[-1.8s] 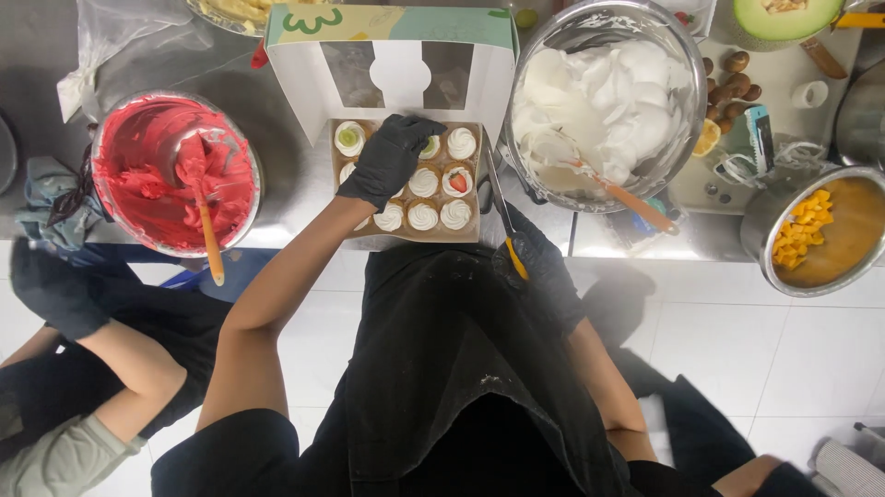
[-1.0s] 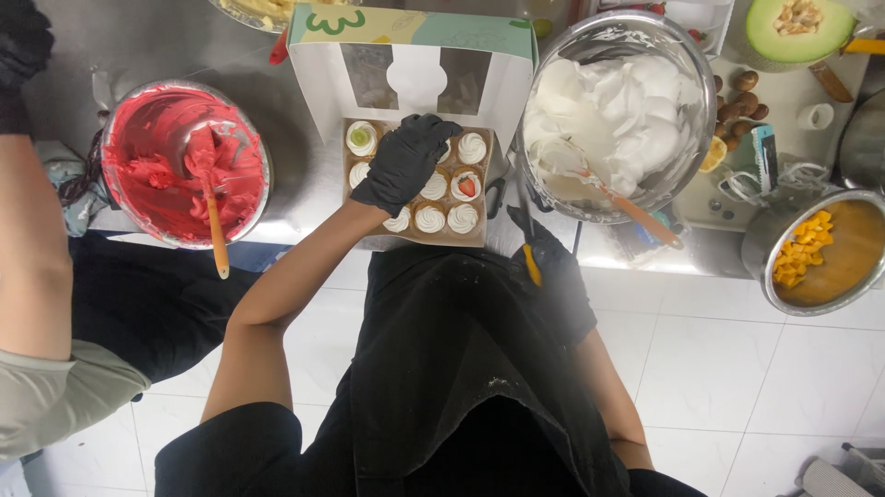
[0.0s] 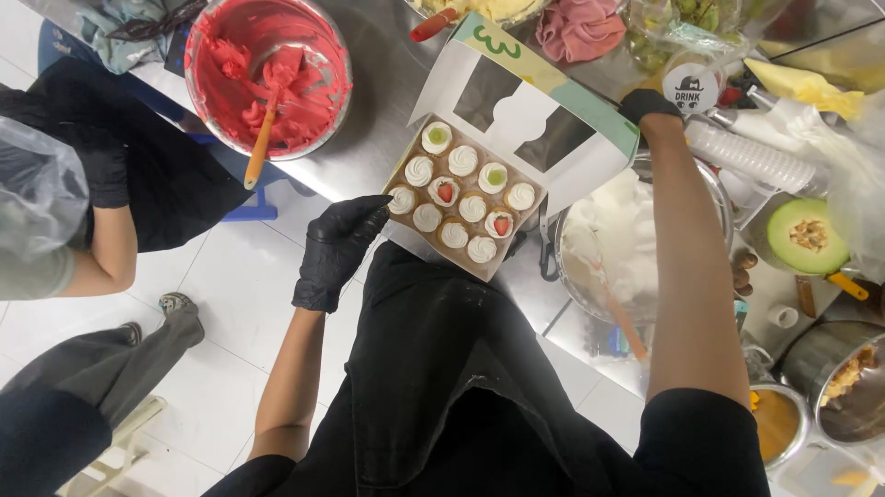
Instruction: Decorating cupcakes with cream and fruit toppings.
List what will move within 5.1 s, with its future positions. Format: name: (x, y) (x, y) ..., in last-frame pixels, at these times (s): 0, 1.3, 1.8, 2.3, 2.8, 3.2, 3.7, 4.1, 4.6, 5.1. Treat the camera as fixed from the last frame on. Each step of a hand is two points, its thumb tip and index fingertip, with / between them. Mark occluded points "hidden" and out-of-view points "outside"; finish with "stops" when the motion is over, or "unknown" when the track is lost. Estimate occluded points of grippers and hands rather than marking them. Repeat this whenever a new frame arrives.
knife with orange handle: hidden (504, 307) (502, 298) (500, 290) (505, 289) (505, 292) (485, 302) (477, 315) (508, 312) (592, 368)
green grape half: hidden (505, 279) (490, 286) (484, 280) (417, 214) (416, 215) (422, 213) stops
green grape half: hidden (517, 282) (504, 287) (511, 287) (516, 288) (517, 291) (497, 295) (487, 273) (477, 251) (472, 246)
left hand: (382, 216)/(385, 199) (490, 289)/(509, 260) (480, 304)/(499, 269) (474, 292)/(496, 261) (416, 221)/(431, 205) (406, 214)/(427, 208) (437, 261)/(458, 225) (464, 290)/(481, 274) (469, 255)/(479, 247) (466, 242)/(477, 236)
right hand: (620, 112)/(622, 109) (503, 326)/(534, 279) (489, 314)/(521, 274) (492, 314)/(518, 269) (503, 308)/(520, 271) (501, 315)/(522, 275) (498, 317)/(495, 278) (489, 312)/(469, 288) (488, 351)/(504, 292) (556, 368)/(562, 353)

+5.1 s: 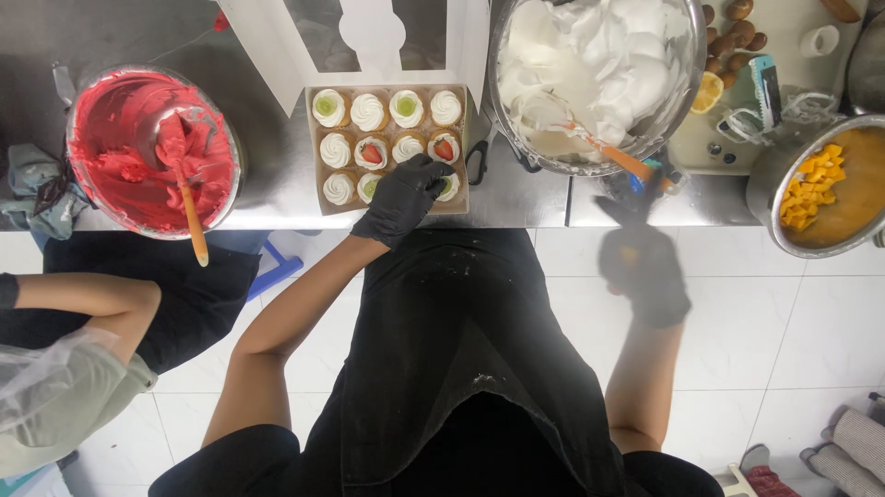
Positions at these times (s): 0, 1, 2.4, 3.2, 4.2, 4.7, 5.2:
knife with orange handle: (639, 225) (679, 225) (685, 218) (709, 169) (763, 183) (643, 221) (555, 197)
clear plastic blueberry box: (643, 182) (632, 178) (630, 181) (593, 185) (638, 193) stops
blueberry: hidden hidden hidden hidden (710, 174) (582, 222) (500, 215)
left hand: (443, 185)/(449, 173) (579, 212)/(594, 183) (590, 183)/(592, 176) (565, 197)/(572, 174) (617, 255)/(636, 226) (559, 229)/(569, 203) (480, 231)/(488, 211)
right hand: (601, 247)/(600, 229) (677, 216)/(675, 196) (663, 220)/(672, 190) (683, 173)/(701, 156) (695, 183)/(725, 165) (575, 229)/(612, 198) (516, 232)/(529, 191)

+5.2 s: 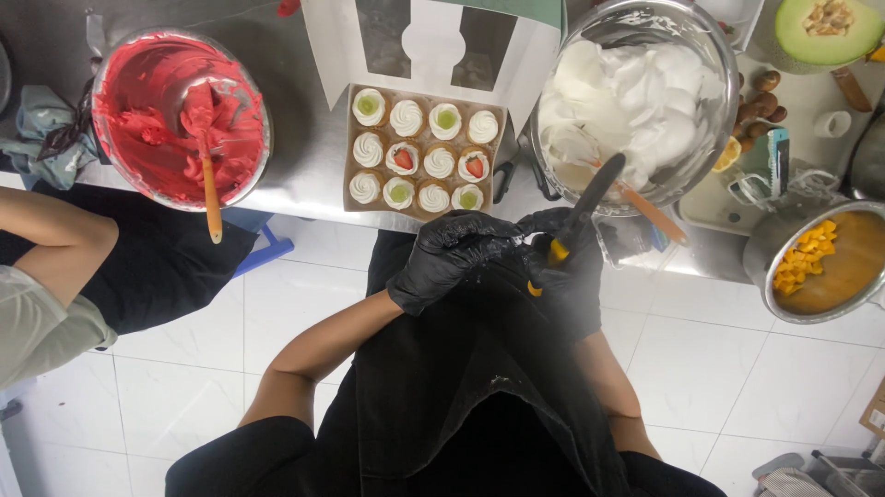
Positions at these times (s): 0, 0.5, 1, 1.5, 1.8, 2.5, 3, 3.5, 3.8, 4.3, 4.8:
knife with orange handle: (573, 228) (573, 204) (567, 209) (576, 212) (576, 211) (556, 220) (561, 221) (827, 277) (776, 235) (762, 213) (767, 237)
blueberry: (520, 237) hidden hidden hidden hidden hidden hidden (444, 162) stops
left hand: (498, 250)/(509, 232) (453, 194)/(457, 175) (448, 169)/(450, 157) (439, 168)/(441, 160) (439, 168)/(444, 161) (443, 164)/(451, 148) (442, 160)/(450, 139) (434, 151)/(440, 132) (458, 174)/(459, 156) (456, 183)/(458, 162) (489, 217)/(498, 196)
right hand: (530, 254)/(549, 218) (531, 235)/(548, 203) (529, 238)/(545, 200) (536, 241)/(554, 205) (538, 240)/(554, 205) (530, 245)/(541, 198) (534, 246)/(544, 197) (801, 245)/(821, 236) (761, 231)/(755, 231) (740, 216)/(769, 212) (738, 217)/(771, 218)

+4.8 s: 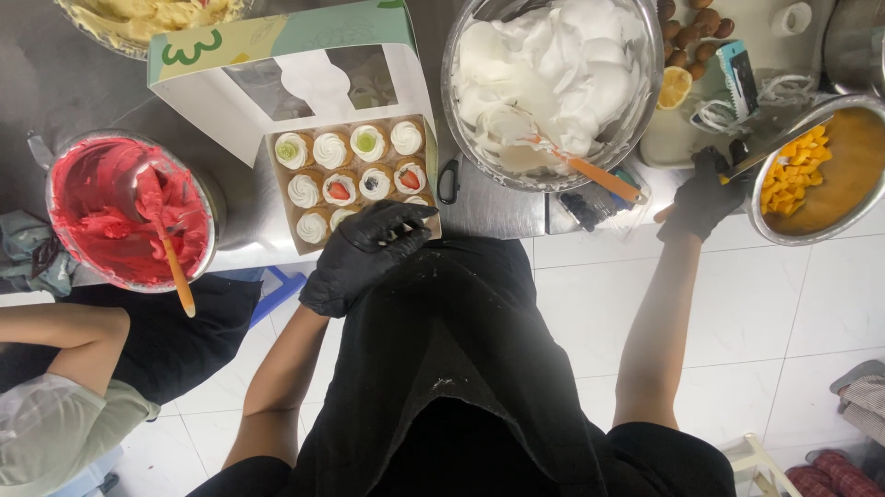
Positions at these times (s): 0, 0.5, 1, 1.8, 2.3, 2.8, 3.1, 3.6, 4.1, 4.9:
knife with orange handle: (736, 170) (685, 137) (676, 138) (746, 136) (419, 207) (327, 208) (344, 212) (339, 199) (354, 207) (327, 191)
blueberry: hidden hidden hidden hidden (390, 248) (314, 251) (315, 243) hidden hidden (301, 238)
left hand: (418, 232)/(422, 209) (453, 256)/(459, 231) (449, 254)/(459, 227) (447, 259)/(454, 233) (403, 274)/(411, 245) (349, 259)/(351, 241) (344, 252)/(352, 233) (350, 254)/(356, 240) (349, 239)/(358, 238) (346, 238)/(350, 225)
right hand: (700, 157)/(737, 149) (656, 140)/(678, 125) (658, 144)/(680, 128) (690, 151)/(723, 121) (409, 254)/(398, 207) (334, 256)/(318, 229) (335, 249)/(321, 222) (352, 238)/(344, 190) (343, 231)/(337, 186) (328, 231)/(311, 201)

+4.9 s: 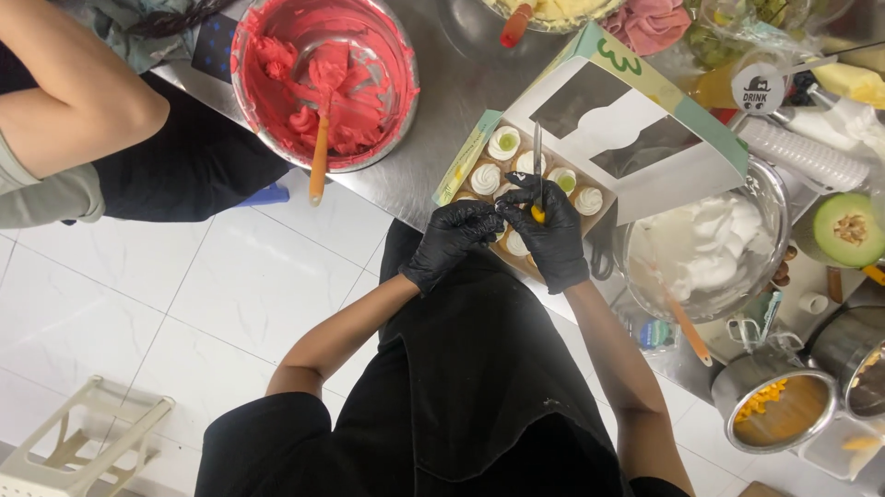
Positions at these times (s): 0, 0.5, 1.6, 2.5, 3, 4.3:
knife with orange handle: (538, 186) (518, 161) (494, 161) (841, 464) (639, 339) (679, 345)
clear plastic blueberry box: (650, 333) (650, 333) (650, 333) (650, 333) (650, 333) (630, 317)
blueberry: (499, 206) (488, 191) hidden (541, 182) stops
left hand: (491, 225)/(498, 216) (489, 210)/(494, 202) (465, 194)/(462, 187) (511, 275)/(519, 268) (563, 340)/(571, 331) (574, 315)/(601, 296)
right hand: (504, 213)/(513, 181) (496, 193)/(506, 158) (488, 182)/(496, 151) (774, 415)/(779, 400) (572, 342)/(590, 329) (629, 313)/(634, 306)

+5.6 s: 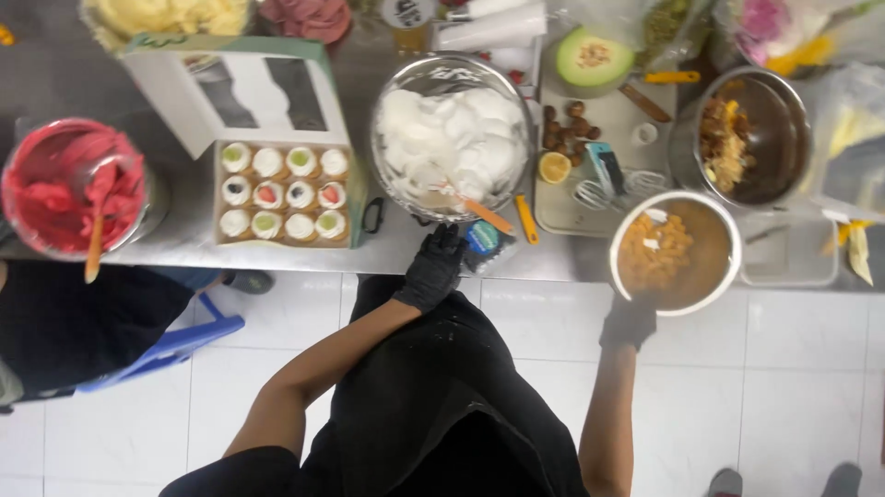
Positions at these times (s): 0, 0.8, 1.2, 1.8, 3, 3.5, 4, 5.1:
steel bowl of diced mango: (675, 253) (238, 265) (68, 289) (142, 246) (118, 252) (64, 271) (17, 277) outside
mango cube: hidden hidden hidden (182, 227) (260, 173) (268, 179) (146, 171) (146, 171)
left hand: (456, 265)/(462, 239) (273, 336)/(279, 293) (175, 347)/(121, 292) (206, 322)/(171, 271) (181, 338)/(160, 316) (143, 350)/(129, 324) (107, 358)/(108, 333) (126, 362)/(127, 352)
right hand: (652, 287)/(641, 280) (348, 249)/(361, 212) (198, 249)/(177, 218) (218, 242)/(209, 225) (292, 183)/(275, 168) (300, 183)/(285, 174) (241, 161)/(218, 142) (374, 23)/outside

